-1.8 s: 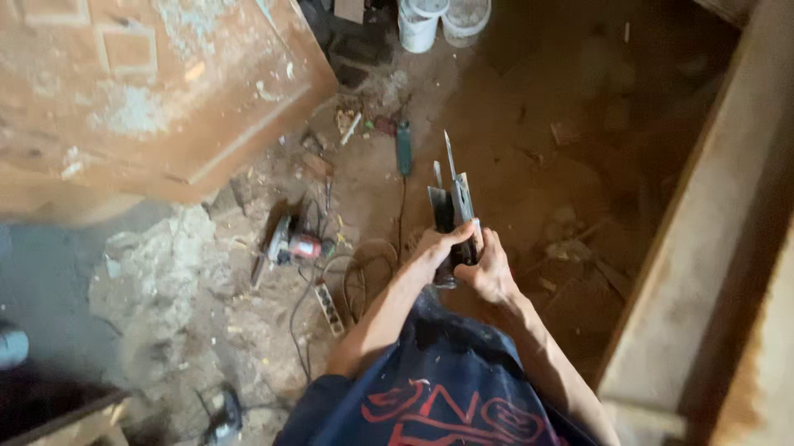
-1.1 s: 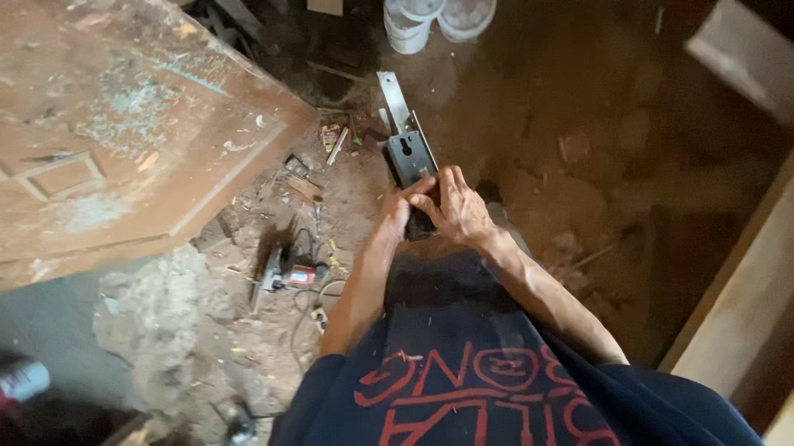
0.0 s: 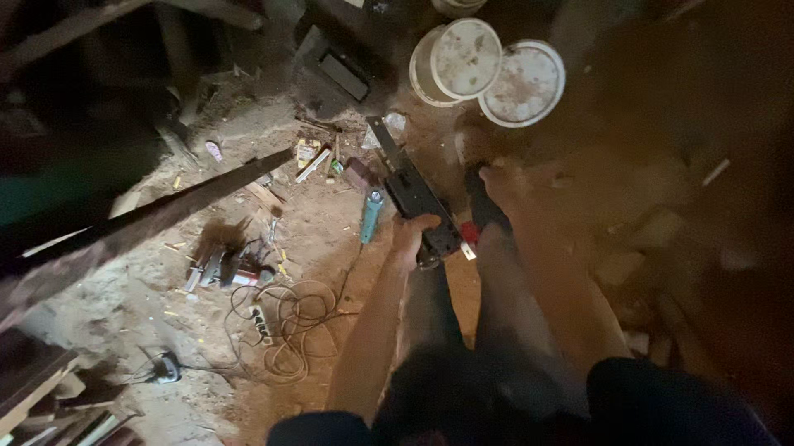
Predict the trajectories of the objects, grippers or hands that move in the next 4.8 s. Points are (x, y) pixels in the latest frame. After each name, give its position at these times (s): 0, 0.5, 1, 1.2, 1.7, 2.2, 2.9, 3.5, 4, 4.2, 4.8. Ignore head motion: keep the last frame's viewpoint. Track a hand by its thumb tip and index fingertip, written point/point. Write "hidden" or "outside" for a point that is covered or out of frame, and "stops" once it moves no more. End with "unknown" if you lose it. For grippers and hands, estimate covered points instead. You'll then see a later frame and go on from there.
metal putty knife with thin chisel: hidden hidden hidden hidden hidden (321, 240) (349, 327) (318, 405) (357, 325) (362, 294) (340, 262)
try square with red handle: (462, 230) (462, 206) (462, 184) (462, 176) (426, 187) (364, 205) (389, 276) (368, 338) (397, 248) (390, 217) (318, 195)
dark metal mortise lock: (419, 204) (427, 149) (430, 157) (430, 155) (390, 168) (362, 166) (377, 236) (347, 308) (375, 223) (363, 197) (317, 173)
left hand: (432, 218)/(432, 216) (441, 151)/(429, 138) (441, 149)/(429, 138) (440, 152)/(432, 144) (394, 195)/(386, 178) (368, 248)/(378, 233) (375, 325)/(374, 309) (330, 398)/(327, 386) (364, 318)/(368, 316) (365, 284)/(366, 282) (345, 256)/(344, 252)
right hand: (483, 169)/(494, 158) (458, 73)/(505, 41) (455, 79)/(488, 49) (462, 92)/(490, 70) (408, 197)/(411, 197) (359, 272)/(373, 233) (370, 332)/(375, 300) (343, 410)/(339, 374) (367, 274)/(363, 250) (354, 235)/(353, 217) (306, 202)/(307, 186)

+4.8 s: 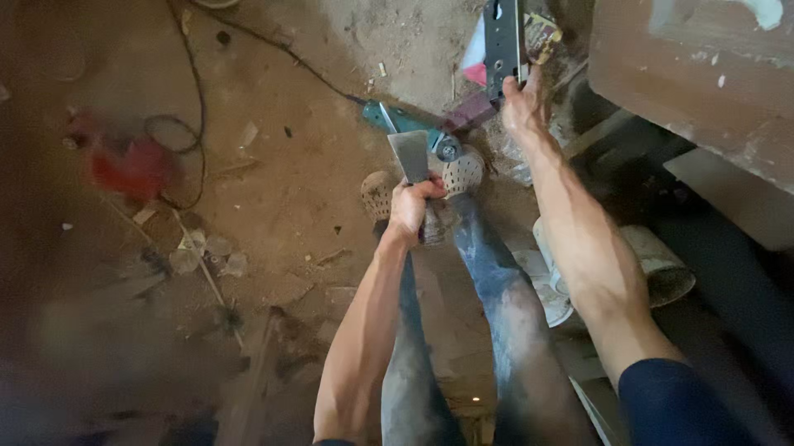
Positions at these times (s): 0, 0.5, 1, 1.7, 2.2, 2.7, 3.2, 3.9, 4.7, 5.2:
metal putty knife with thin chisel: (412, 164) (418, 164) (490, 127) hidden hidden hidden hidden hidden hidden hidden
try square with red handle: (475, 52) (457, 73) stops
dark metal mortise lock: (502, 43) (507, 10) (482, 35) stops
left hand: (435, 188)/(436, 180) (441, 185)/(447, 182) (492, 194)/(469, 153) (391, 85)/(389, 71) (410, 125)/(408, 116) (474, 144)/(476, 132) (494, 235)/(486, 225) (443, 336)/(430, 328) (640, 285)/(627, 273) (594, 239)/(585, 224)
right hand: (505, 76)/(523, 71) (500, 50)/(516, 45) (472, 147)/(465, 146) outside (467, 87)/(500, 69) (584, 90)/(596, 95) (529, 252)/(545, 246) (545, 347)/(554, 344) (615, 259)/(610, 260) (630, 256)/(620, 258)

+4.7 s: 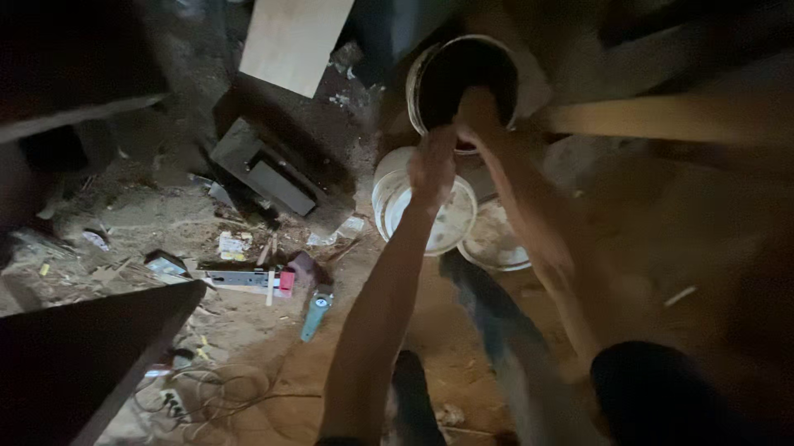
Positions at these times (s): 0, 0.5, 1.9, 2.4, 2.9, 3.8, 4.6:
left hand: (450, 134)/(446, 132) (459, 94)/(444, 98) outside outside outside outside outside
right hand: (460, 103)/(467, 102) (461, 73)/(468, 83) outside outside outside outside outside

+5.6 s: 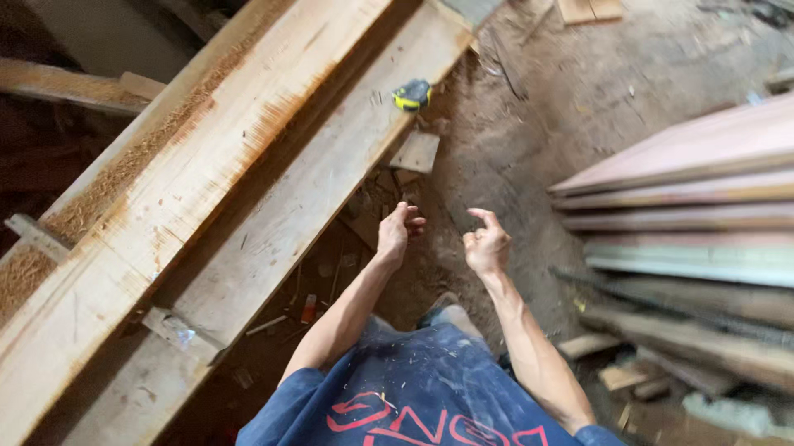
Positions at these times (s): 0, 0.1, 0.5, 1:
black and yellow tape measure: (412, 95) (412, 95) (414, 90) (436, 45)
left hand: (401, 203)/(418, 209) (414, 183)/(427, 187) (423, 101)/(393, 85) (447, 52)/(419, 36)
right hand: (473, 230)/(473, 209) (494, 204)/(494, 184) (496, 114)/(503, 88) (440, 35)/(434, 28)

